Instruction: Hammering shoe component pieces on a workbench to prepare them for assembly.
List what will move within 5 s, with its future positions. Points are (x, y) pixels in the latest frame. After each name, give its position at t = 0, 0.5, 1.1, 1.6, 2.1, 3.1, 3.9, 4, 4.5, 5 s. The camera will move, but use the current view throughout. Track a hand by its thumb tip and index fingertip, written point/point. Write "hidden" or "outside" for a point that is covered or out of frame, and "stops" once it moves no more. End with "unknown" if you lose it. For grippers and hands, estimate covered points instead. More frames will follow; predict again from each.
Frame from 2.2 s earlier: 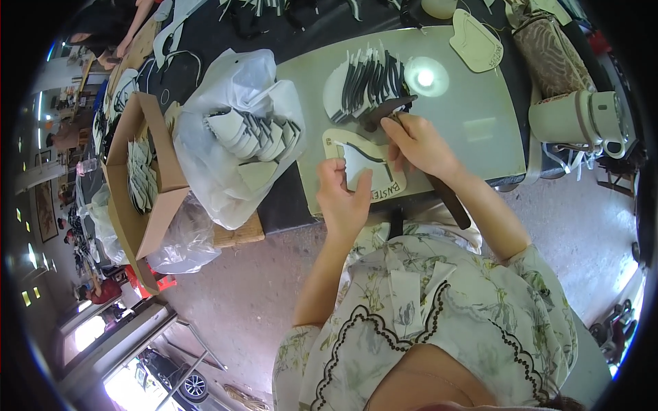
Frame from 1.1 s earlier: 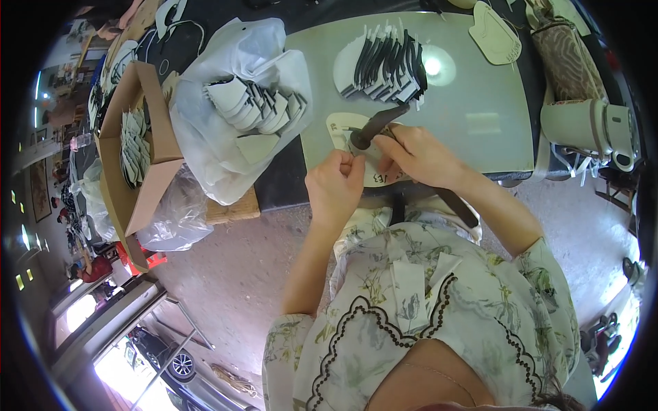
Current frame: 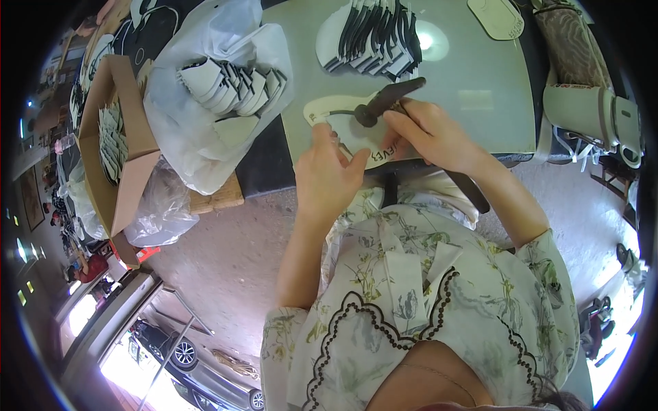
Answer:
hammer with dark head and wooden handle: (391, 98) (400, 116) (406, 114) (400, 116) (395, 118) (380, 114) (373, 118) (371, 116) (372, 115) (356, 113)
cream template with black lettering: (355, 134) (365, 138) (368, 134) (366, 136) (361, 137) stops
white shoe piece with black trim: (356, 133) (369, 137) (373, 134) (371, 135) (369, 137) (363, 138) (364, 137) (360, 136) (357, 138) (355, 138)
left hand: (363, 156)/(333, 140) (355, 136)/(352, 117) (358, 135)/(372, 124) (354, 136)/(366, 124) (351, 136)/(364, 121) (347, 139)/(351, 123) (352, 150)/(348, 127) (349, 150)/(343, 125) (326, 142)/(331, 119) (324, 143)/(334, 123)
right hand: (388, 115)/(385, 125) (405, 129)/(426, 125) (413, 127)/(432, 124) (407, 129)/(427, 122) (399, 131)/(419, 123) (386, 127)/(403, 116) (378, 127)/(399, 118) (379, 126)/(402, 119) (379, 126)/(401, 117) (363, 121)/(386, 111)

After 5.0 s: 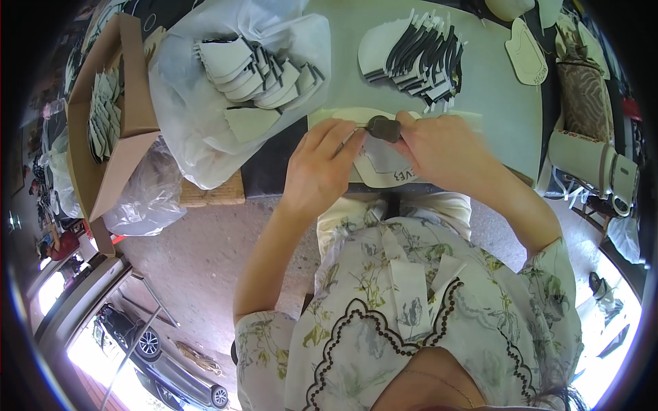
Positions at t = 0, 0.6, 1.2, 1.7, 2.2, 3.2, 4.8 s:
hammer with dark head and wooden handle: (386, 128) (370, 118) (413, 137) (418, 157) (420, 105) (418, 101) (434, 109)
white shoe piece with black trim: (378, 152) (379, 151) (380, 157) (377, 153) (382, 150) (375, 49) (375, 49)
white shoe piece with black trim: (223, 58) (223, 58) (223, 58) (223, 58) (223, 58) hidden (378, 143)
left hand: (344, 152)/(360, 134) (346, 148)/(347, 139) (337, 146)/(336, 125) (340, 132)/(346, 114) (374, 154)/(362, 141) (228, 52)/(191, 41) (384, 151)/(357, 123)
right hand: (392, 138)/(414, 131) (379, 128)/(398, 115) (419, 152)/(424, 135) (427, 166)/(435, 159) (414, 118)/(416, 138) (414, 108)/(416, 133) (431, 120)/(428, 140)

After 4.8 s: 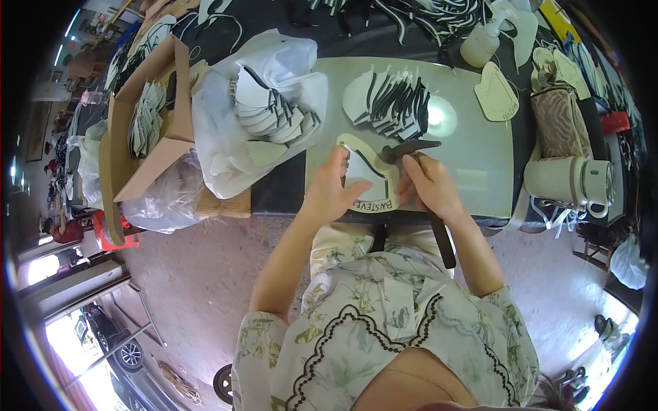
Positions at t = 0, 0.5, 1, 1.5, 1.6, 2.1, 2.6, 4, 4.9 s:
hammer with dark head and wooden handle: (410, 148) (402, 148) (396, 140) (373, 158) (370, 153) (396, 174) (399, 166) (386, 169) (373, 173)
cream template with black lettering: (368, 177) (370, 176) (367, 179) (359, 199) (357, 193) (369, 187) (373, 189) (366, 187) (363, 184)
white shoe piece with black trim: (364, 177) (369, 176) (365, 179) (364, 198) (360, 194) (372, 188) (378, 189) (370, 190) (366, 191)
left hand: (368, 183)/(348, 160) (367, 182)/(354, 159) (359, 187)/(342, 192) (360, 191)/(353, 169) (360, 187)/(355, 169) (369, 181)/(370, 169) (371, 185)/(377, 178) (356, 186)/(365, 174) (354, 190)/(355, 174)
right hand: (407, 156)/(406, 175) (394, 158)/(393, 168) (389, 152)/(389, 161) (376, 169)/(375, 163) (374, 170)/(373, 168) (401, 186)/(416, 187) (401, 177)/(417, 177) (389, 182)/(406, 178) (377, 187)/(395, 183)

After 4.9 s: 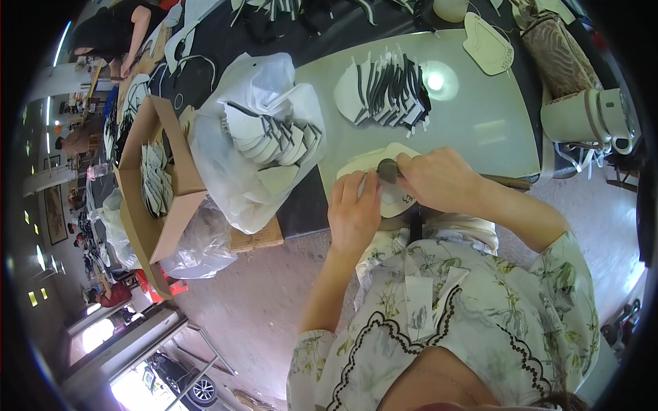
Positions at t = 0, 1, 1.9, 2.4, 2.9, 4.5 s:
hammer with dark head and wooden handle: (389, 170) (370, 171) (366, 167) (356, 167) (411, 163) (397, 140)
left hand: (376, 191)/(372, 175) (371, 202)/(368, 183) (370, 195)/(366, 189) (370, 198)/(354, 197) (362, 189)/(348, 188) (358, 191)/(345, 185)
right hand: (397, 183)/(414, 173) (383, 180)/(396, 167) (374, 175)/(390, 161) (361, 178)/(378, 166) (414, 183)/(429, 171) (396, 156)/(402, 164)

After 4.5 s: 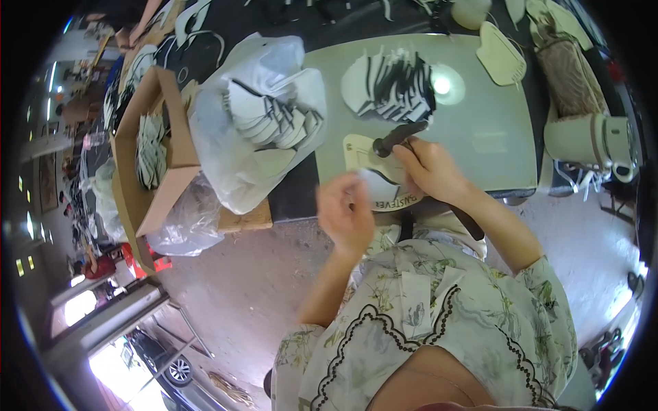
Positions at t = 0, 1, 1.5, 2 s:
hammer with dark head and wooden handle: (401, 136) (409, 121) (412, 113) (409, 115)
white shoe piece with black trim: (376, 187) (371, 82) stops
white shoe piece with black trim: (247, 102) (324, 114) (385, 167) (385, 167)
left hand: (356, 180)/(343, 173) (328, 111)/(313, 111) (387, 174)/(372, 161) (384, 173)/(371, 160)
right hand: (398, 150)/(403, 160) (403, 133)/(408, 155) (409, 125)/(411, 145) (405, 128)/(409, 145)

